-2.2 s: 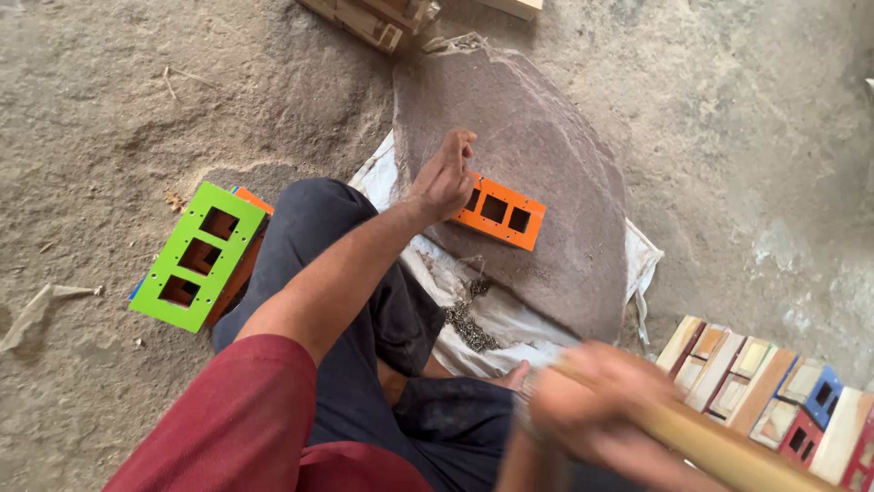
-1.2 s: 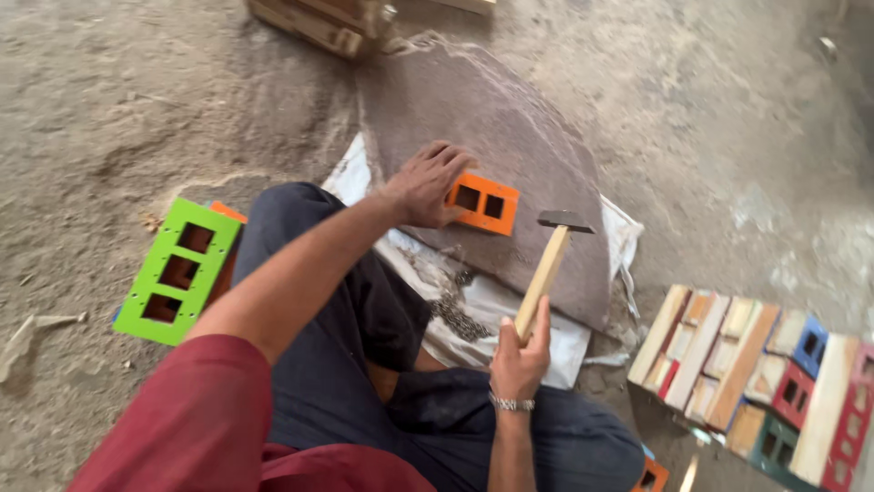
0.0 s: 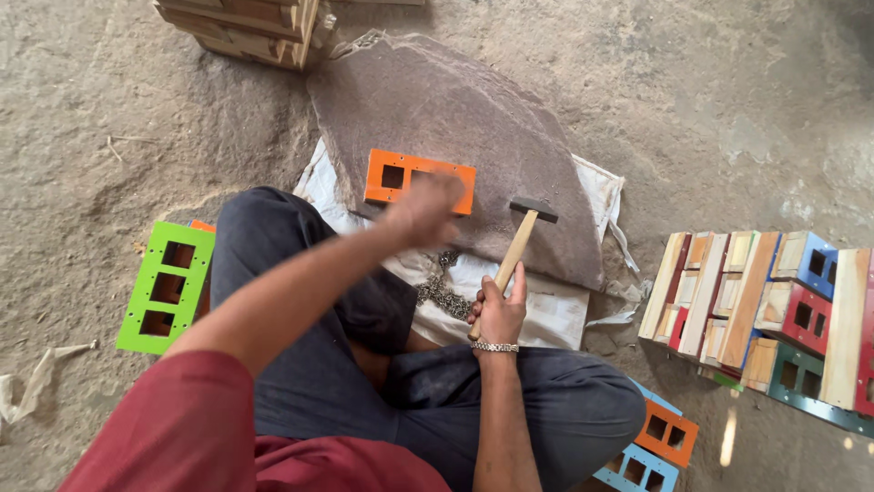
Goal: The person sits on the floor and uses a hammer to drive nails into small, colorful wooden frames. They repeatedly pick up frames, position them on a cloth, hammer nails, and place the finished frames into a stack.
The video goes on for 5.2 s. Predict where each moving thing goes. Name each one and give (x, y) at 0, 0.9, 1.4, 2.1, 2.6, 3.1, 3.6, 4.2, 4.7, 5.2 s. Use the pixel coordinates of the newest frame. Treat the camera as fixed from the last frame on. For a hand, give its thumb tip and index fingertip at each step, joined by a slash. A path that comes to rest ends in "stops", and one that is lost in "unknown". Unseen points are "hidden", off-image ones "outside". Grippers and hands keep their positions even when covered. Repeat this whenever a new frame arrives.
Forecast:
wooden-handled hammer: (513, 257) (512, 255) (510, 260) (505, 246) (488, 233) (488, 222) (479, 220) (496, 211) (481, 217) (478, 221)
left hand: (450, 231)/(466, 191) (455, 293)/(456, 289) (441, 173)/(445, 167) (453, 173)/(456, 172) (457, 178)/(461, 175) (457, 173)/(463, 159) (455, 175)/(454, 145) (445, 172)/(445, 136) (443, 164)/(444, 138) (442, 161)/(444, 139)
right hand: (485, 279)/(518, 261) (485, 280)/(519, 261) (482, 282)/(515, 263) (474, 286)/(510, 264) (461, 290)/(494, 261) (467, 285)/(496, 253) (465, 281)/(489, 246) (478, 265)/(518, 235) (475, 267)/(507, 245) (463, 272)/(496, 245)

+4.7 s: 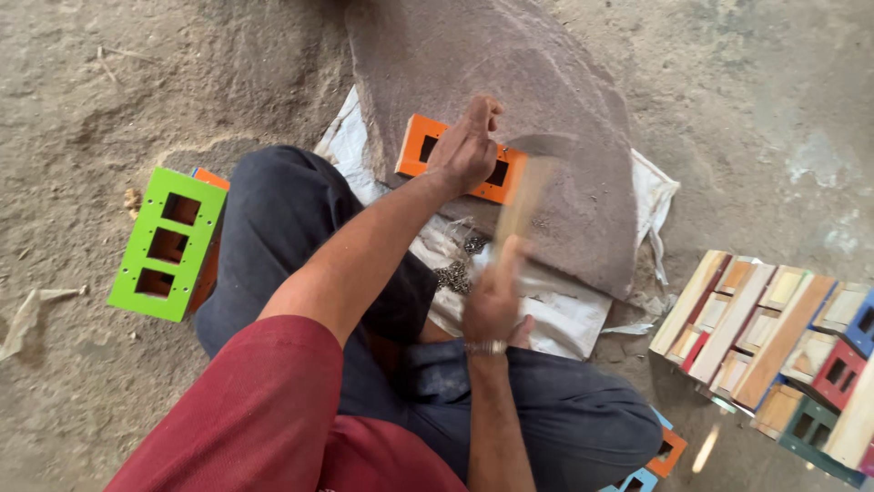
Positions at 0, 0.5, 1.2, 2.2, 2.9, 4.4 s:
wooden-handled hammer: (522, 208) (514, 209) (536, 247) (540, 256) (542, 259) (503, 204)
orange-faced wooden frame with three square holes: (463, 161) (463, 161) (464, 158) (498, 175) stops
left hand: (487, 136)/(495, 107) (486, 133)/(495, 107) (413, 172)/(455, 101) (450, 275)/(446, 271) (455, 137)/(457, 132) (477, 141)/(493, 108)
right hand: (505, 262)/(543, 243) (489, 261)/(528, 237) (509, 265)/(529, 246) (512, 265)/(534, 256) (510, 270)/(535, 259) (481, 269)/(516, 231)

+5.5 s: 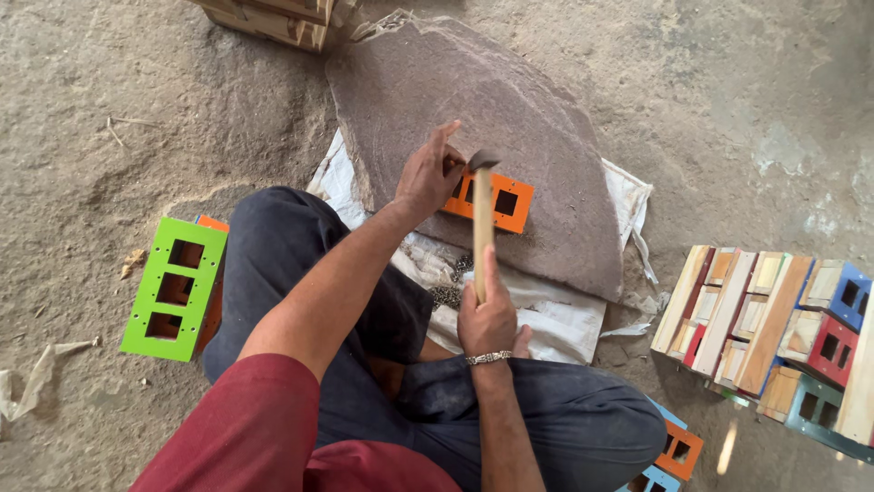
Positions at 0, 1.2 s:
wooden-handled hammer: (482, 221) (499, 231)
left hand: (462, 166)/(456, 122) (444, 156)/(449, 133)
right hand: (471, 284)/(500, 249) (489, 272)/(520, 252)

